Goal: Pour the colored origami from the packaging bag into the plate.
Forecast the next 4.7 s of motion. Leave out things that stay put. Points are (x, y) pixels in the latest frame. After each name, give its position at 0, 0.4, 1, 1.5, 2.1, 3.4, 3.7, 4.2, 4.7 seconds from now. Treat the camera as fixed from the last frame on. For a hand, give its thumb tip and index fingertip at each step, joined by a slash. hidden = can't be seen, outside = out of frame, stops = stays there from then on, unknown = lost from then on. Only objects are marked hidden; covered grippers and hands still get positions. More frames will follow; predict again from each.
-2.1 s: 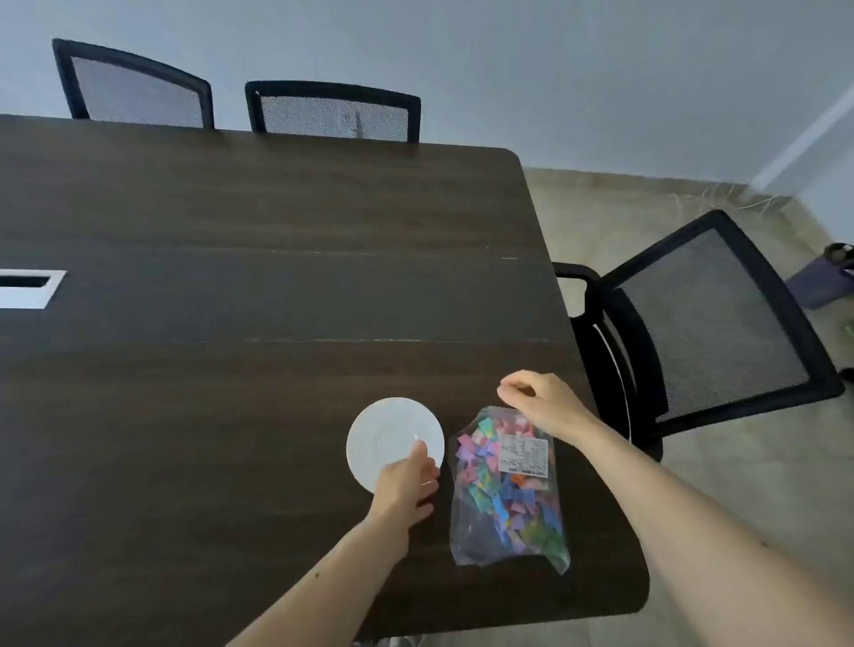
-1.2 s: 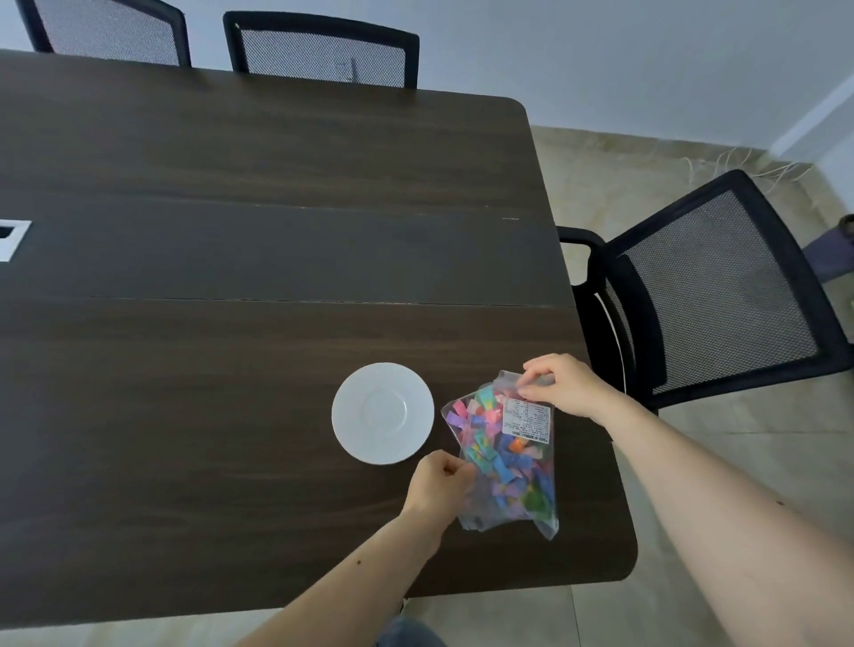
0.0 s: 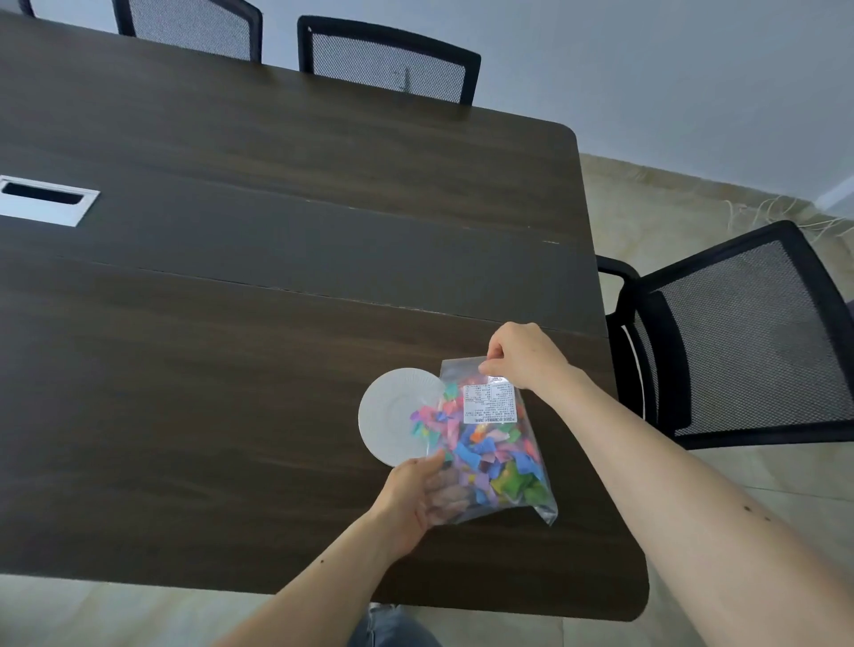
clear plastic bag of origami: (488, 443) (489, 443) (489, 442) (493, 443) (504, 444) (510, 443) (505, 446) (505, 446) (512, 449)
pile of colored origami pieces: (436, 422) (422, 426) (408, 415) stops
left hand: (450, 457)/(454, 464) (453, 460)/(451, 461) (455, 460)/(453, 457) (462, 466)/(456, 464) (471, 471)/(466, 468) (480, 487)/(485, 486) (474, 486)/(473, 489) (485, 485)/(448, 434) (494, 492)/(449, 429)
right hand: (481, 363)/(490, 368) (484, 360)/(492, 365) (482, 356)/(492, 359) (482, 356)/(494, 355) (491, 357)/(504, 357) (503, 360)/(514, 362) (499, 364)/(509, 369) (509, 371)/(520, 381) (511, 377)/(519, 386)

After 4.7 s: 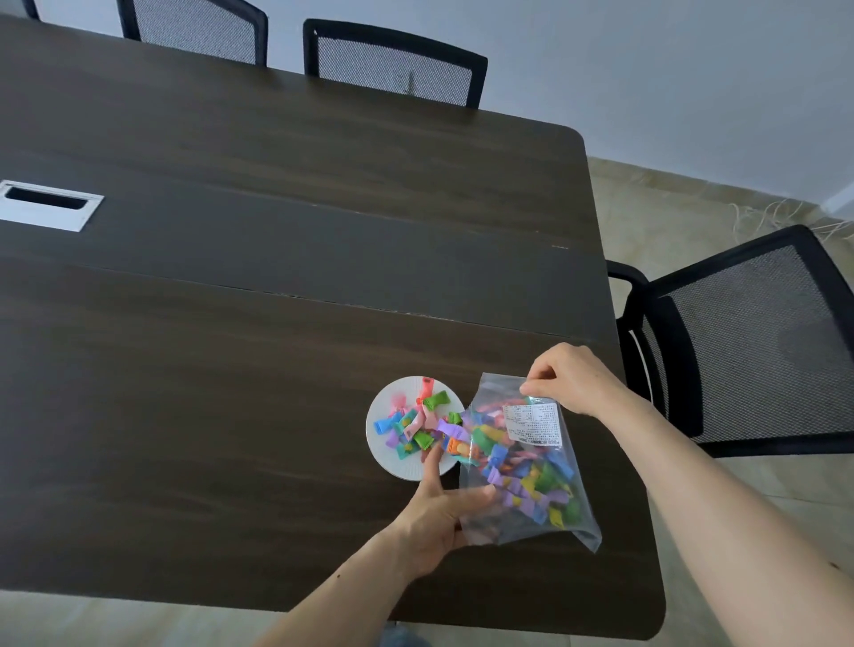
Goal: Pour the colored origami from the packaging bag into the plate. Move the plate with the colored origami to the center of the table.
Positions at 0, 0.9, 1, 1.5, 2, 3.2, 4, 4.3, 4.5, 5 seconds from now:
clear plastic bag of origami: (524, 462) (529, 462) (528, 462) (532, 467) (549, 470) (555, 461) (546, 454) stops
left hand: (506, 506)/(458, 439) (514, 502)/(452, 432) (514, 504)/(450, 442) (518, 518)/(473, 478) (517, 512)/(515, 485) (515, 476)/(518, 462) (426, 473)/(406, 438) (407, 468)/(365, 391) (403, 465)/(365, 390) (394, 467)/(366, 411)
right hand: (522, 386)/(530, 396) (516, 386)/(522, 389) (517, 385)/(524, 389) (533, 395)/(538, 398) (563, 410)/(562, 407) (595, 408)/(585, 401) (466, 430)/(463, 372) (438, 463)/(431, 373) (432, 455)/(427, 372) (463, 430)/(460, 389)

